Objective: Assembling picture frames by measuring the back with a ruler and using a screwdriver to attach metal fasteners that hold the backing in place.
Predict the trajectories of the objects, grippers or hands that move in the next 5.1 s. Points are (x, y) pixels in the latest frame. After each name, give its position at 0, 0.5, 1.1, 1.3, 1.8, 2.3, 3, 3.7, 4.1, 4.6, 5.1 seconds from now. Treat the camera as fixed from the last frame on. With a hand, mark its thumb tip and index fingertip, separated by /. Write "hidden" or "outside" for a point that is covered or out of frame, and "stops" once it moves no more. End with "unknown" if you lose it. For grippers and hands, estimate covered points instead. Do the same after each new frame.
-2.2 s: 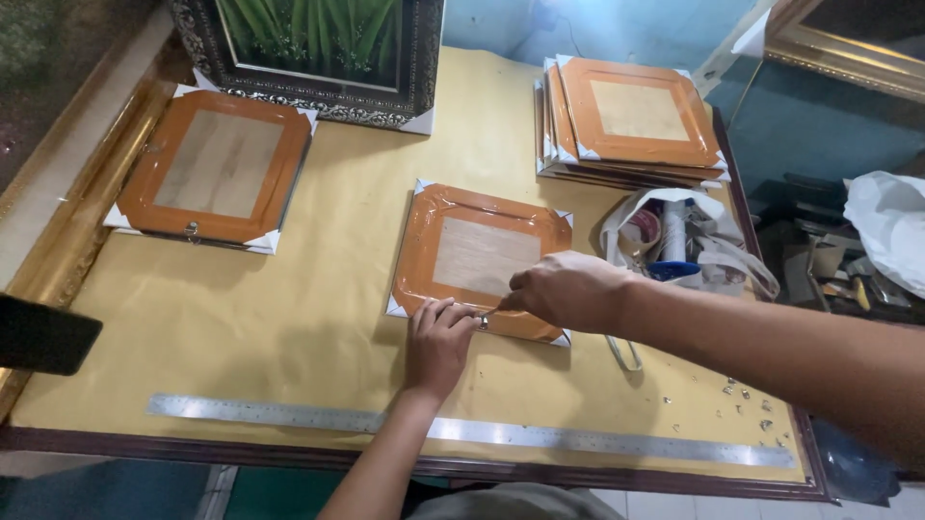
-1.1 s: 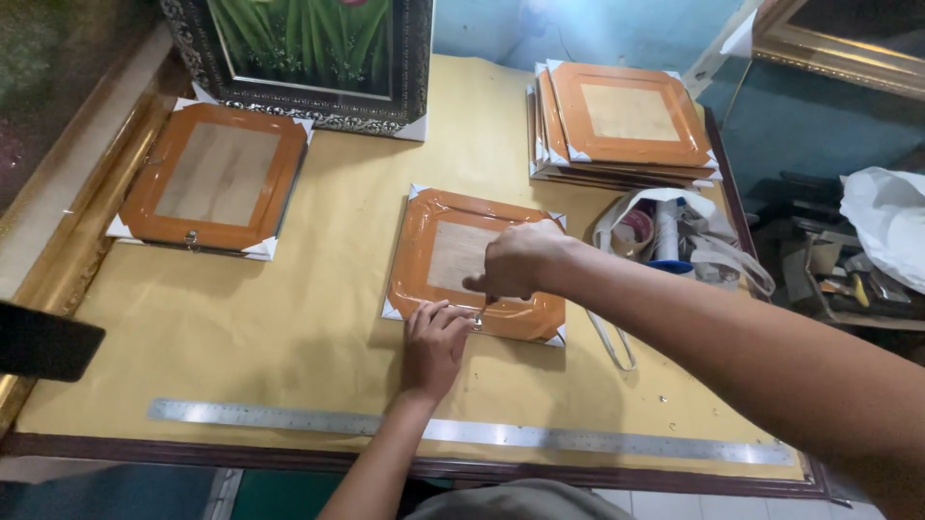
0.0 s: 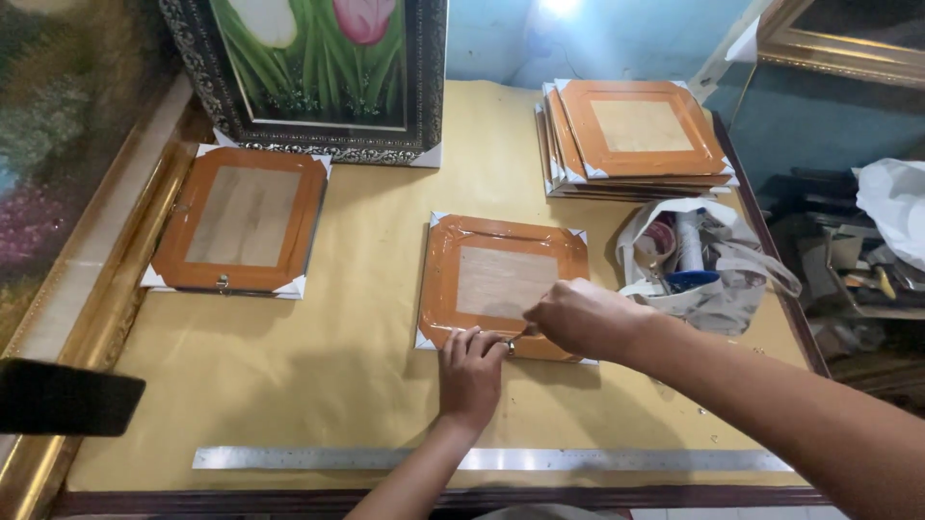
right hand: (550, 322)/(547, 338) (554, 323)/(513, 309) (542, 329)/(540, 300) (579, 322)/(531, 336) (518, 316)/(534, 305) (528, 321)/(537, 333) (529, 326)/(531, 331) (557, 329)/(536, 340) (532, 326)/(541, 313) (521, 302)/(550, 308) (533, 324)/(525, 329)

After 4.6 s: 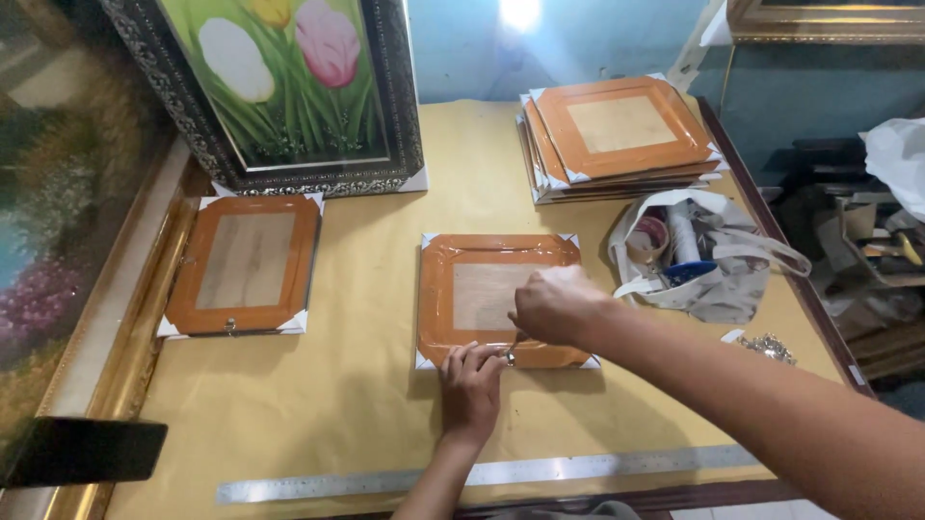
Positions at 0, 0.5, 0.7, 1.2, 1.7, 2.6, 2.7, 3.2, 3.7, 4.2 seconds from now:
right hand: (507, 315)/(538, 318) (519, 337)/(513, 342) (515, 327)/(528, 329) (562, 328)/(521, 345) (532, 348)/(509, 309) (538, 329)/(536, 341) (527, 334)/(544, 343) (555, 335)/(522, 347) (523, 333)/(527, 291) (529, 338)/(547, 332)

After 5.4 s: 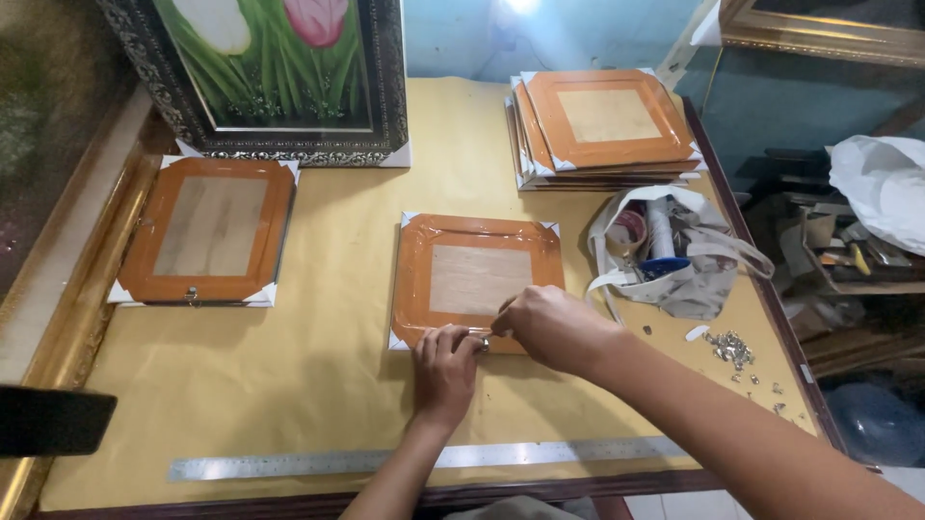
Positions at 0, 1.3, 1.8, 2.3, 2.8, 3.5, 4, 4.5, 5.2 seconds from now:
right hand: (520, 331)/(508, 341) (547, 317)/(500, 315) (505, 305)/(542, 324) (505, 329)/(513, 336) (518, 322)/(499, 332) (522, 320)/(499, 331) (482, 320)/(523, 297) (512, 324)/(514, 332) (503, 315)/(514, 327)

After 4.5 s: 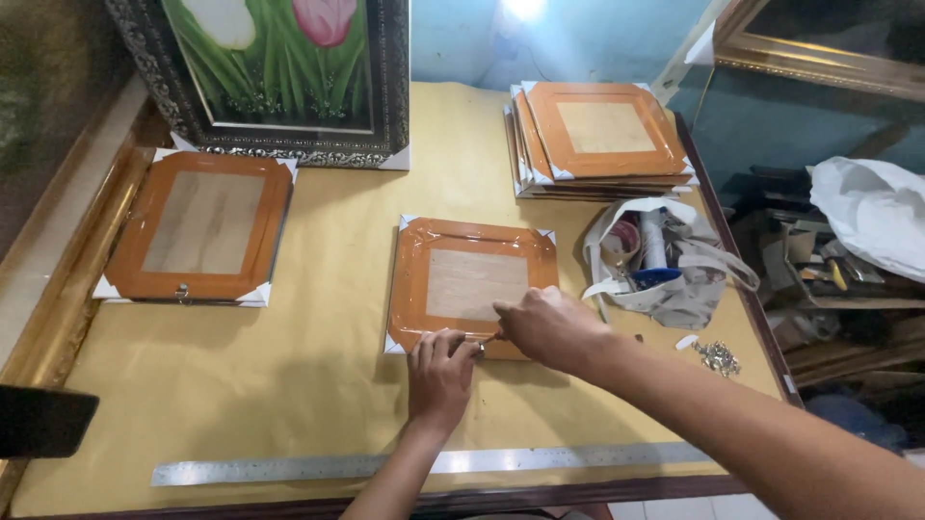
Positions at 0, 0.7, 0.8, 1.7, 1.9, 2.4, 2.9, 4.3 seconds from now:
right hand: (515, 330)/(516, 338) (506, 321)/(517, 333) (515, 329)/(508, 333) (505, 332)/(509, 295) (529, 333)/(514, 345) (527, 319)/(550, 314) (526, 318)/(538, 325) (507, 315)/(524, 323)

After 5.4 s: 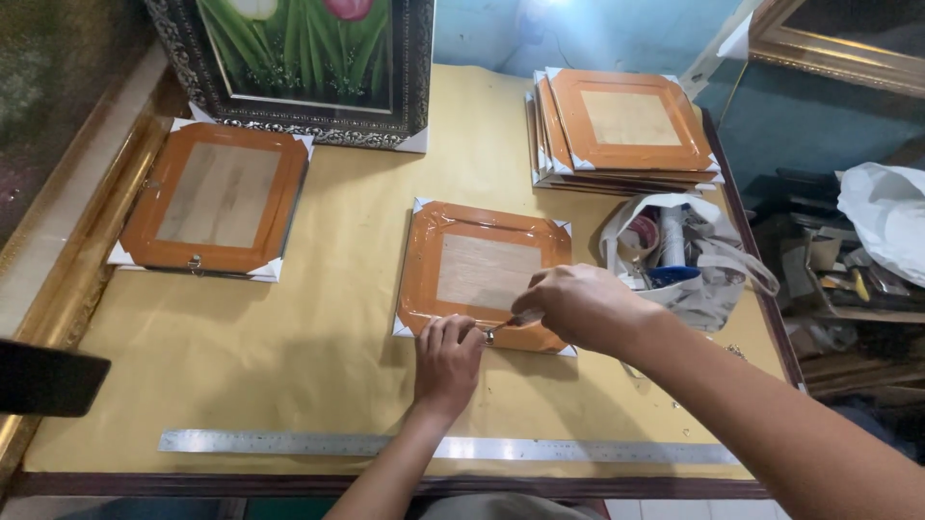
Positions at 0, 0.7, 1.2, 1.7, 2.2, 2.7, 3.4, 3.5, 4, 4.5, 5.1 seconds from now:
small screwdriver with red and clear handle: (519, 319) (522, 317) (512, 314) (507, 311) (509, 301) (511, 306) (510, 320) (515, 315) (503, 327) stops
right hand: (548, 321)/(526, 315) (549, 327)/(515, 311) (516, 299)/(533, 297) (505, 302)/(518, 308) (528, 291)/(519, 307) (510, 299)/(524, 290) (503, 317)/(530, 309) (516, 315)/(528, 300) (512, 316)/(529, 319) (518, 315)/(524, 326) (523, 328)/(512, 335)

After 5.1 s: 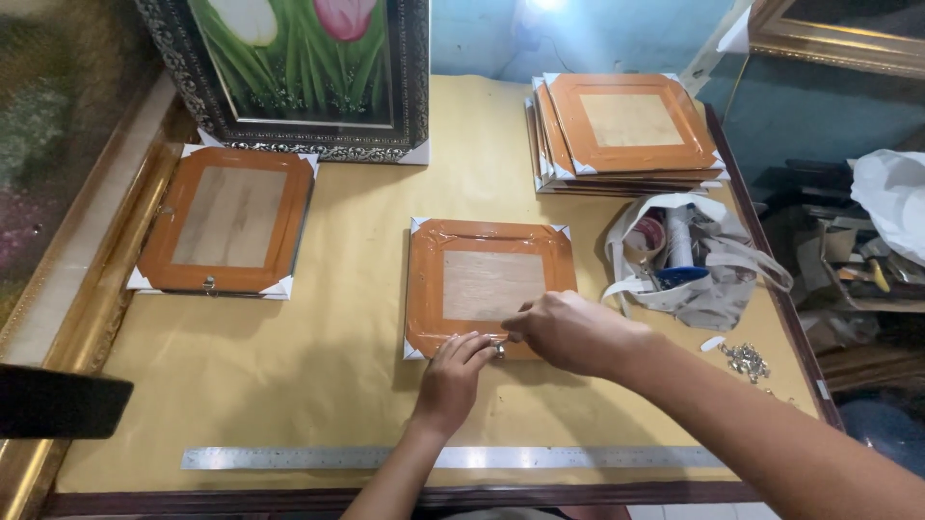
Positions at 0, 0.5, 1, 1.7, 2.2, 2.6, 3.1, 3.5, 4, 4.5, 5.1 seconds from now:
small screwdriver with red and clear handle: (516, 335) (535, 330) (524, 335) (529, 335) (527, 337) (517, 333) (515, 331) (523, 330) (516, 339) (511, 330) (521, 334)
right hand: (534, 334)/(524, 341) (558, 329)/(540, 316) (533, 329)/(560, 329) (534, 334)/(548, 342) (551, 343)/(527, 348) (507, 324)/(539, 312) (522, 322)/(533, 331) (562, 324)/(512, 327) (508, 327)/(541, 335) (527, 336)/(539, 342) (532, 323)/(523, 336)

